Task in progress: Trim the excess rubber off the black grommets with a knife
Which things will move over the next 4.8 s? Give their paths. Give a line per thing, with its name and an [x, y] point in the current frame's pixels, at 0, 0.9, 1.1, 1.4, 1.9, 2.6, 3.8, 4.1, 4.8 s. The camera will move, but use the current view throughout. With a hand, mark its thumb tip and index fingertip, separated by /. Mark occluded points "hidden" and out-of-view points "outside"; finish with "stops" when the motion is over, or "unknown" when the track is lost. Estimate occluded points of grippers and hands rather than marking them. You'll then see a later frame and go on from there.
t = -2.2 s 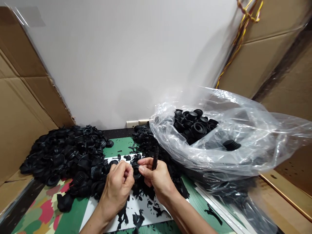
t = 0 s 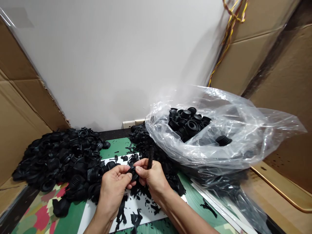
black ribbed rubber grommet: [133, 172] [134, 170] [138, 170] [134, 170] [136, 171] [136, 170] [138, 165] [137, 164] [133, 168]
left hand: [135, 172]/[131, 170] [133, 171]/[126, 170] [130, 172]/[130, 172] [131, 171]/[132, 169] [129, 171]/[135, 172] [130, 171]/[133, 178] [123, 168]/[124, 181] [129, 175]/[130, 169] [132, 169]/[126, 167]
right hand: [135, 168]/[136, 167] [134, 164]/[136, 164] [135, 161]/[137, 164] [135, 165]/[135, 165] [135, 165]/[136, 163] [135, 166]/[134, 164] [139, 160]/[139, 160] [138, 159]/[139, 159] [134, 163]/[135, 163]

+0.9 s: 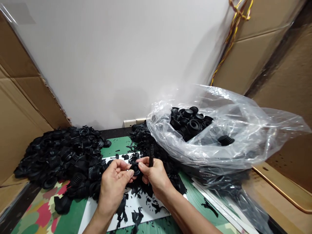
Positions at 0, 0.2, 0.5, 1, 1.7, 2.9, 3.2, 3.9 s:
black ribbed rubber grommet: [135, 169] [138, 168] [135, 168] [137, 170] [137, 169] [139, 163] [138, 163] [134, 167]
left hand: [134, 170]/[127, 169] [131, 170]/[131, 170] [132, 169]/[133, 167] [130, 170]/[136, 170] [131, 170]/[134, 177] [124, 166]/[125, 179] [130, 173]/[131, 168] [133, 167]/[127, 166]

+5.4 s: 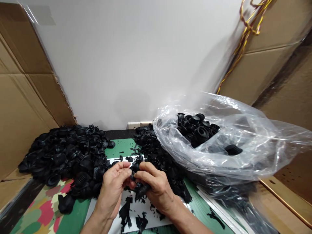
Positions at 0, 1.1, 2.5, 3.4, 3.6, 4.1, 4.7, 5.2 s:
black trimming knife: [142, 190] [141, 190] [148, 179] [141, 180] [157, 163] [155, 162] [156, 163] [152, 168]
left hand: [133, 169]/[130, 165] [132, 169]/[129, 166] [134, 169]/[130, 165] [140, 171]/[134, 167] [138, 168]/[131, 164] [134, 167]/[129, 164] [133, 172]/[138, 170] [135, 174]/[138, 182]
right hand: [138, 176]/[134, 179] [138, 177]/[132, 178] [143, 173]/[138, 178] [142, 177]/[142, 180] [148, 167]/[150, 171] [142, 164]/[142, 163] [141, 167]/[140, 162] [140, 170]/[138, 165]

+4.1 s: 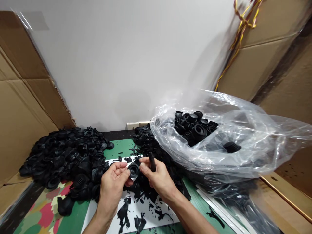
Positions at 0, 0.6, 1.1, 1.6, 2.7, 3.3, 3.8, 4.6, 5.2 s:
black trimming knife: [152, 162] [153, 164] [150, 169] [154, 163] [155, 163] [155, 160] [154, 162] [154, 161] [157, 167]
black ribbed rubber grommet: [134, 171] [137, 170] [136, 171] [138, 171] [139, 173] [139, 172] [137, 173] [136, 174] [102, 178]
left hand: [131, 168]/[127, 165] [131, 173]/[135, 171] [132, 175]/[136, 183] [124, 167]/[126, 176] [136, 174]/[137, 183] [123, 167]/[124, 177] [126, 164]/[127, 164] [136, 166]/[134, 178] [98, 173]/[100, 181]
right hand: [139, 165]/[140, 163] [138, 168]/[138, 163] [137, 171]/[136, 166] [140, 167]/[140, 162] [138, 169]/[141, 166] [141, 169]/[142, 165] [140, 170]/[141, 165] [137, 169]/[140, 166] [139, 168]/[141, 170]

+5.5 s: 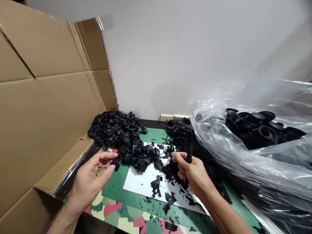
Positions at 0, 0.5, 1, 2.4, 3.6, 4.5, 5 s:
black trimming knife: [189, 156] [188, 157] [181, 154] [208, 149] [185, 156] [192, 144] [181, 147]
black ribbed rubber grommet: [116, 162] [117, 171] [152, 149] [160, 150] [162, 152] [160, 153] [165, 154]
left hand: [118, 168]/[115, 156] [124, 171]/[123, 167] [152, 146]/[152, 147] [158, 147]/[159, 148] [163, 147]/[161, 154] [161, 150]/[159, 154] [165, 147]/[164, 152]
right hand: [173, 153]/[172, 155] [171, 153]/[171, 156] [166, 152]/[166, 156] [194, 143]/[180, 145] [168, 153]/[168, 155] [180, 144]/[176, 147] [169, 150]/[166, 151]

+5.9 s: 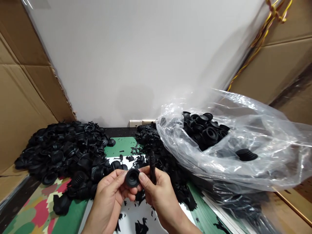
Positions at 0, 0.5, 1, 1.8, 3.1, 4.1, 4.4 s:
left hand: [131, 171]/[130, 177] [129, 173]/[127, 178] [132, 183]/[128, 166] [133, 182]/[135, 166] [134, 182]/[131, 169] [130, 179]/[129, 177] [128, 179]/[127, 178]
right hand: [138, 171]/[137, 177] [135, 172]/[136, 175] [136, 176]/[138, 179] [138, 176]/[139, 181] [136, 178]/[139, 180] [135, 174]/[140, 184] [134, 174]/[138, 185]

